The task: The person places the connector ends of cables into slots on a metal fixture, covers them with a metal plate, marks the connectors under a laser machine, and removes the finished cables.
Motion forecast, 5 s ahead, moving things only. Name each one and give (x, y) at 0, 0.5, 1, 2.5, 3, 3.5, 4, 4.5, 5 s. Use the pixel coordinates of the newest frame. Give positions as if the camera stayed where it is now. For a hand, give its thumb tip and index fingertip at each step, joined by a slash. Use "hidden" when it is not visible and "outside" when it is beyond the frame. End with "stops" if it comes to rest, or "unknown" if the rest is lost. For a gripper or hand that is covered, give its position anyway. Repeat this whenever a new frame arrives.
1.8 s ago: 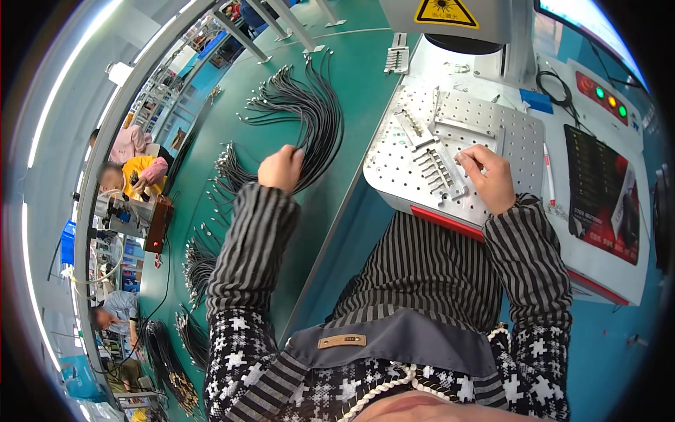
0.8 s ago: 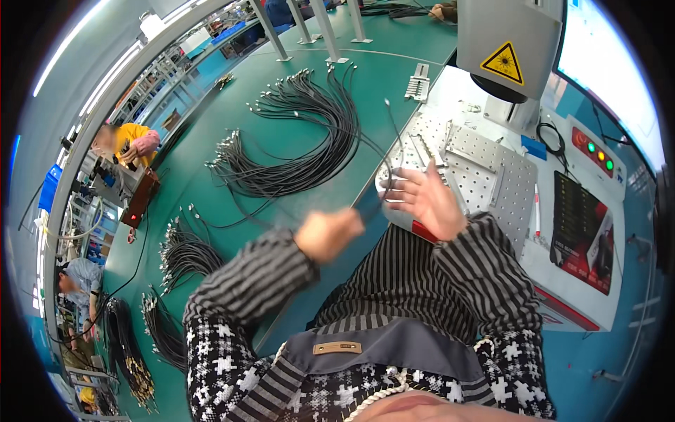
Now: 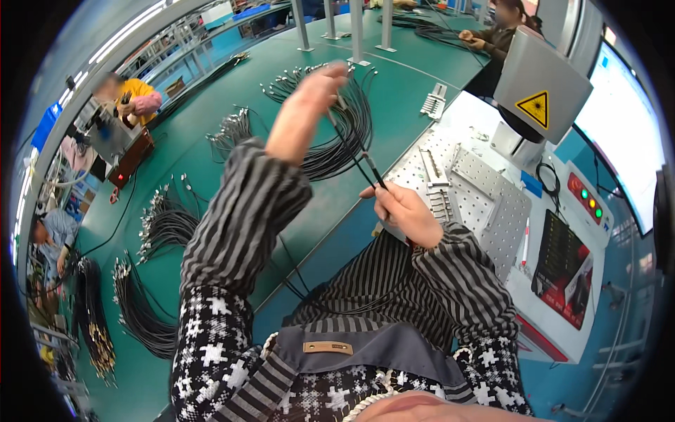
first bunch of black cables with metal connectors: (384, 195) (435, 210) (444, 222) (442, 193) (485, 47) (407, 204) (411, 213) (414, 205) (413, 202)
slotted metal fixture with hinged cover plate: (438, 198) (438, 198) (438, 198) (438, 198) (438, 198) (437, 181) (432, 173) stops
left hand: (328, 83)/(342, 73) (402, 178)/(415, 178) (386, 198)/(408, 205) (449, 182)/(458, 188) (460, 117)/(433, 126) (417, 209)/(412, 210) (415, 218)/(410, 213) (417, 212)/(412, 208) (415, 210)/(410, 206)
right hand: (382, 188)/(367, 197) (446, 157)/(425, 166) (585, 255)/(589, 260) (445, 204)/(428, 197) (458, 227)/(458, 214) (440, 234)/(441, 220) (437, 233)/(438, 221) (436, 230)/(438, 217) (434, 233)/(434, 213)

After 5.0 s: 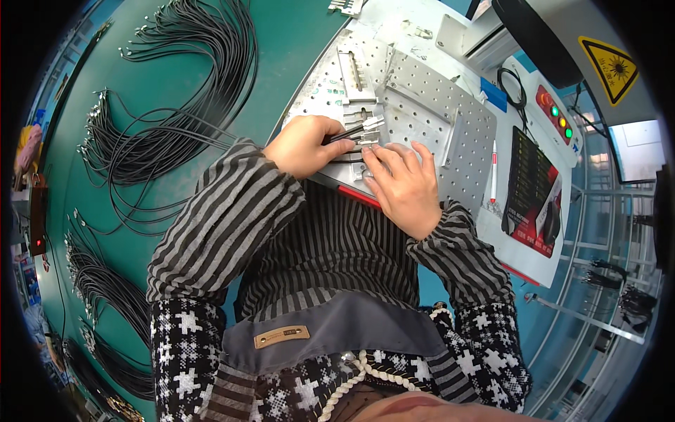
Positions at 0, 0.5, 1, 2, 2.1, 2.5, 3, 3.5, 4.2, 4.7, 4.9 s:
first bunch of black cables with metal connectors: (335, 142) (345, 133) (263, 125) (327, 150) (326, 150) (324, 148) (323, 144) (322, 144) (298, 128) (295, 123) (328, 141)
slotted metal fixture with hinged cover plate: (362, 139) (329, 125) (326, 143) (357, 134) (358, 136) (361, 135) (362, 133) (359, 136) (370, 144) (375, 147) (372, 142)
left hand: (340, 152)/(332, 148) (346, 151)/(336, 139) (372, 138)/(363, 127) (339, 136)/(334, 132) (339, 134)/(334, 130) (336, 127)/(331, 125) (338, 119)/(340, 117) (333, 123)/(344, 113) (342, 169)/(355, 150) (340, 170)/(355, 150) (334, 143)/(345, 126)
right hand: (373, 181)/(370, 155) (369, 178)/(363, 153) (387, 165)/(375, 140) (363, 173)/(363, 139) (362, 173)/(364, 139) (361, 168)/(367, 132) (356, 166)/(363, 130) (363, 153)/(363, 124) (372, 142)/(364, 127) (368, 135)/(362, 124) (368, 136)/(362, 126)

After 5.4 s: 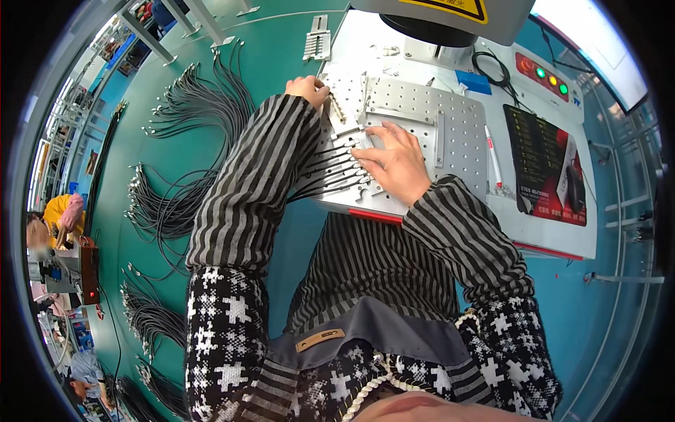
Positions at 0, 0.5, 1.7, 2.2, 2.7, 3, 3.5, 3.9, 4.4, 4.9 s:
first bunch of black cables with metal connectors: (314, 174) (314, 174) (390, 198) stops
slotted metal fixture with hinged cover plate: (358, 164) (357, 161) (400, 129) stops
white marker pen with red end: (493, 157) (493, 157) (493, 157) (496, 148) (432, 108) (416, 111) (463, 130) (498, 148) hidden hidden
left hand: (323, 93)/(319, 93) (317, 82)/(322, 83) (384, 217)/(390, 243) (386, 216)/(386, 244) stops
right hand: (364, 163)/(357, 156) (369, 160)/(361, 151) (427, 151)/(435, 119) (501, 167)/(497, 150) (430, 105)/(423, 107) (415, 109)/(409, 118) (464, 125)/(457, 130) (489, 158)/(492, 144) (461, 133)/(463, 119) (460, 127)/(457, 116)

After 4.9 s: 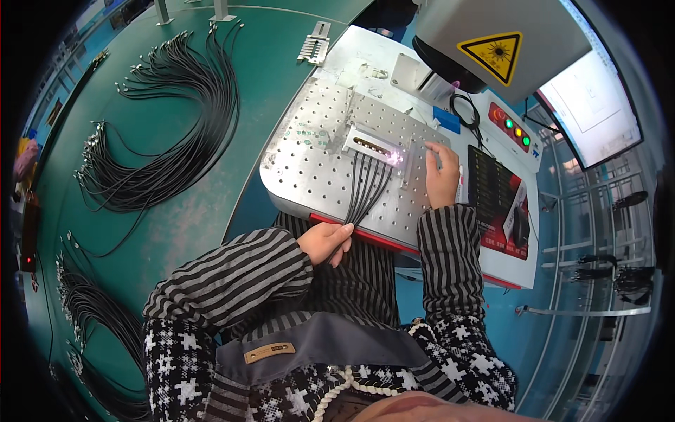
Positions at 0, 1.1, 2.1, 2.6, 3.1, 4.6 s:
first bunch of black cables with metal connectors: (356, 211) (328, 217) (351, 211) (356, 213) stops
slotted metal fixture with hinged cover plate: (374, 148) (355, 155) (372, 148) stops
left hand: (349, 226)/(341, 253) (321, 230)/(315, 264) (345, 221)/(346, 243) (349, 217)/(351, 239) stops
right hand: (428, 158)/(428, 147) (331, 147)/(332, 135) (352, 158)/(347, 139) (395, 171)/(408, 146) (410, 161)/(419, 141) (438, 167)/(436, 158)

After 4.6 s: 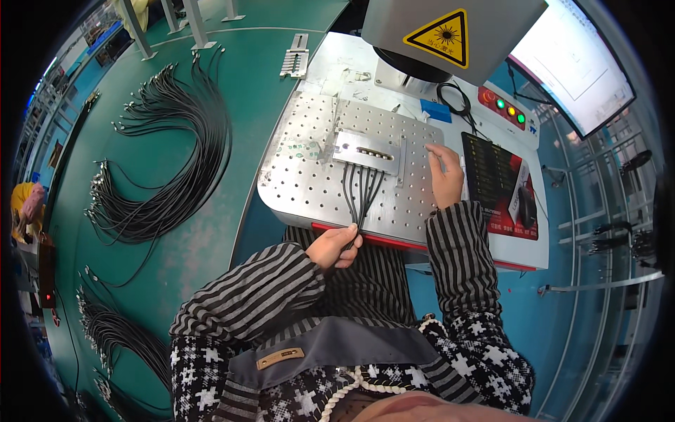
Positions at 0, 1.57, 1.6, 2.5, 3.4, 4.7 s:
first bunch of black cables with metal connectors: (359, 214) (322, 284) (319, 279) (266, 217) (281, 371) hidden
slotted metal fixture with hinged cover plate: (366, 152) (364, 211) (372, 213) (321, 180) hidden (326, 176)
left hand: (353, 224)/(357, 246) (305, 280)/(290, 308) (305, 277)/(290, 306) (265, 228)/(254, 246) (152, 332)/(172, 336) (191, 167)/(181, 159)
right hand: (432, 159)/(428, 150) (395, 228)/(379, 214) (399, 222)/(385, 208) (337, 177)/(345, 122) (285, 221)/(272, 233) (361, 146)/(353, 142)

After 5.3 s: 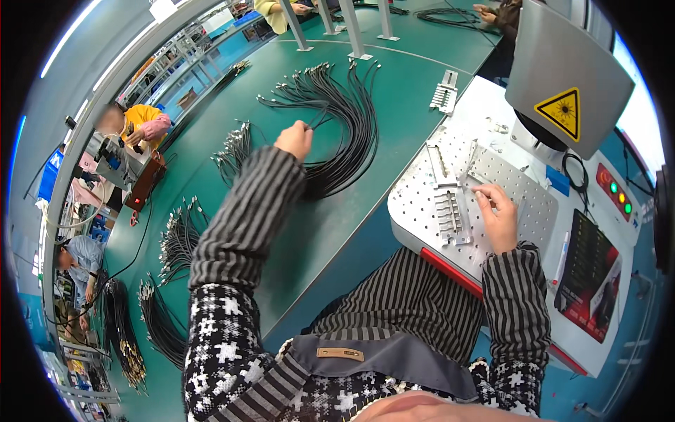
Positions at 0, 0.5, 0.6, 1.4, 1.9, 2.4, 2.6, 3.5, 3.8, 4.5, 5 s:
second bunch of black cables with metal connectors: (313, 126) (270, 90) (231, 52) (413, 251) (401, 331) (425, 331) (430, 310) (405, 224) (432, 192) (426, 213) (429, 217)
left hand: (308, 137)/(303, 139) (279, 91)/(270, 104) (258, 71)/(262, 82) (362, 310)/(360, 297) (352, 327)/(328, 329) (306, 225)/(333, 217) (296, 216)/(311, 212) (444, 218)/(469, 229) (464, 168)/(482, 190) (432, 222)/(423, 221) (439, 227)/(431, 220)
right hand: (478, 198)/(475, 192) (484, 195)/(478, 190) (484, 193)/(477, 188) (439, 130)/(418, 129) (603, 242)/(605, 224) unknown

